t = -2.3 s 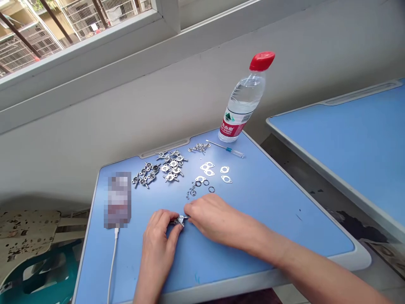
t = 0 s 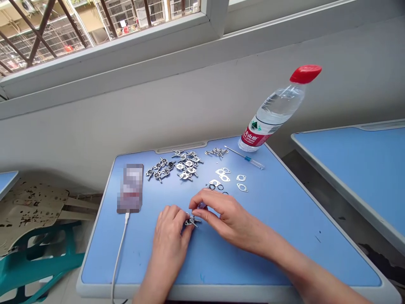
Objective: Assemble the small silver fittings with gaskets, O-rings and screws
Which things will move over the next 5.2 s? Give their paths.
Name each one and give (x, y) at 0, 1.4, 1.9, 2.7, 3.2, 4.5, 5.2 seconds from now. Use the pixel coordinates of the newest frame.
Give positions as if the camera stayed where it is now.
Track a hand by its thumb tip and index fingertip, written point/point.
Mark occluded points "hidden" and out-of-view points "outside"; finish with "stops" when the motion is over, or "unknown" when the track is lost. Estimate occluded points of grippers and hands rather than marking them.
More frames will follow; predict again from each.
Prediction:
small metal hex key: (194, 214) (192, 216) (194, 215) (192, 217) (193, 217) (208, 210) (207, 181)
left hand: (186, 222)/(190, 226) (185, 224)/(189, 228) (186, 224)/(189, 228) (186, 223)/(189, 227) (186, 222)/(190, 225) (191, 221)/(189, 220) (186, 224)/(202, 222)
right hand: (197, 208)/(194, 217) (197, 210)/(184, 208) (202, 211)/(185, 211) (196, 210)/(185, 211) (196, 214)/(183, 216) (199, 199)/(204, 205) (211, 180)/(209, 186)

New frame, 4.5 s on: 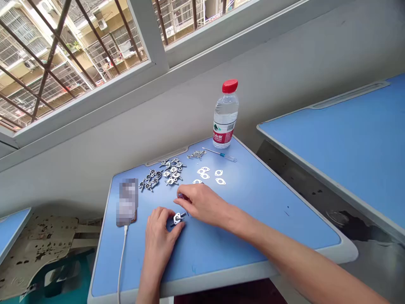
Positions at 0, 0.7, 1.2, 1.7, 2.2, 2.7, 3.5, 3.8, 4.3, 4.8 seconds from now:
small metal hex key: (185, 208) (178, 183) (183, 188) (183, 191) hidden hidden hidden hidden hidden (189, 206)
silver fitting with oval plate: (178, 218) (179, 224) (183, 226) (183, 226) (180, 222) stops
tiny screw: hidden hidden hidden hidden hidden (189, 195) (178, 217) (178, 220) (177, 220) hidden
left hand: (178, 221)/(176, 221) (173, 224)/(186, 219) (177, 228)/(182, 225) (177, 226)/(183, 226) (174, 223)/(180, 222) stops
right hand: (178, 200)/(182, 204) (180, 182)/(182, 187) (182, 182)/(183, 185) (182, 181)/(184, 187) (193, 186)/(193, 192) (193, 195)/(194, 199) (183, 213)/(181, 221) (181, 217)/(184, 225) (181, 217)/(181, 224) (176, 194)/(180, 205)

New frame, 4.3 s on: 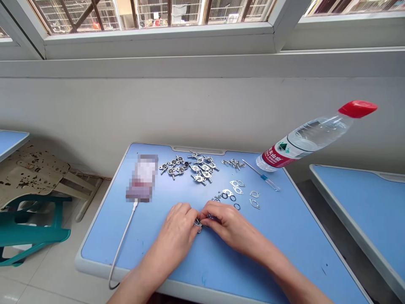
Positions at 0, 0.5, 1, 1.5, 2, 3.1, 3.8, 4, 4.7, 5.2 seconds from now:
small metal hex key: hidden (236, 216) (212, 217) (211, 219) (207, 218) (219, 221) stops
left hand: (194, 226)/(198, 226) (195, 226)/(200, 224) (195, 224)/(199, 228) (196, 224)/(199, 229) (196, 221)/(199, 228) (200, 222)/(206, 225) stops
right hand: (204, 218)/(203, 225) (224, 196)/(217, 208) (219, 211)/(215, 222) (218, 211)/(214, 223) (215, 216)/(204, 223) (220, 211)/(205, 205) (218, 210)/(205, 206) (213, 206)/(209, 210) (213, 205)/(208, 203) (219, 210)/(211, 209)

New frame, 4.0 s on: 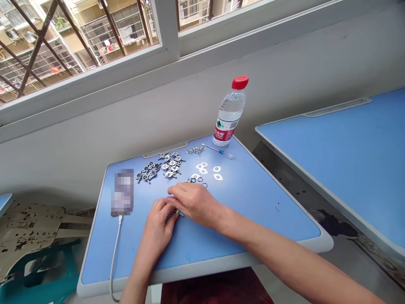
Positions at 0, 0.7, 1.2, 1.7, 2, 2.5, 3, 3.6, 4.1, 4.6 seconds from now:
small metal hex key: (177, 205) (178, 205) (179, 205) (178, 206) (177, 206) (175, 207) (171, 211) hidden hidden (176, 204)
right hand: (169, 195)/(171, 200) (172, 194)/(168, 195) (176, 197)/(171, 199) (171, 198)/(171, 202) (178, 200)/(167, 204) (179, 201)/(164, 202) (175, 202)/(159, 200) (167, 205)/(170, 214) (166, 200)/(179, 211) (182, 196)/(172, 197)

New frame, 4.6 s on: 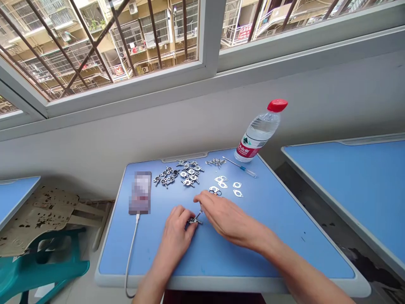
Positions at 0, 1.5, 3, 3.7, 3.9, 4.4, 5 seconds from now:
left hand: (192, 222)/(195, 223) (192, 221)/(197, 221) (192, 221)/(195, 218) (193, 221)/(195, 218) (193, 221)/(195, 218) (192, 222)/(195, 214) (192, 221)/(195, 214)
right hand: (206, 208)/(194, 206) (197, 208)/(190, 210) (195, 208)/(197, 214) (197, 206)/(209, 219) (197, 205)/(205, 217) (198, 209)/(199, 217) (195, 210)/(193, 217)

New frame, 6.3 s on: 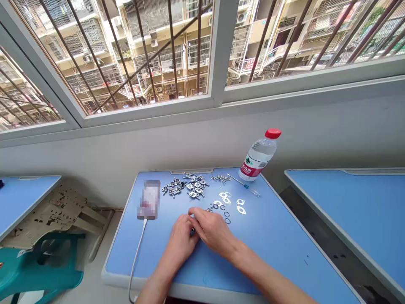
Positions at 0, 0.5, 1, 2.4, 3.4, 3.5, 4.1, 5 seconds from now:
small metal hex key: hidden hidden (206, 225) (205, 221) (200, 224) (201, 224) (209, 202) (216, 196)
silver fitting with oval plate: (192, 231) (194, 230) (198, 229) (199, 229) (199, 229) (199, 229) (181, 200) (187, 199)
left hand: (196, 229)/(201, 229) (197, 229)/(201, 228) (201, 231)/(202, 227) (201, 229)/(203, 229) (199, 230)/(201, 230) (199, 231)/(201, 230) (182, 203)/(183, 202) (173, 218)/(176, 208)
right hand: (192, 216)/(190, 220) (194, 218)/(198, 229) (205, 213)/(207, 221) (206, 211)/(207, 218) (200, 215)/(201, 225) (199, 215)/(201, 224) (215, 195)/(213, 201) (220, 189)/(220, 194)

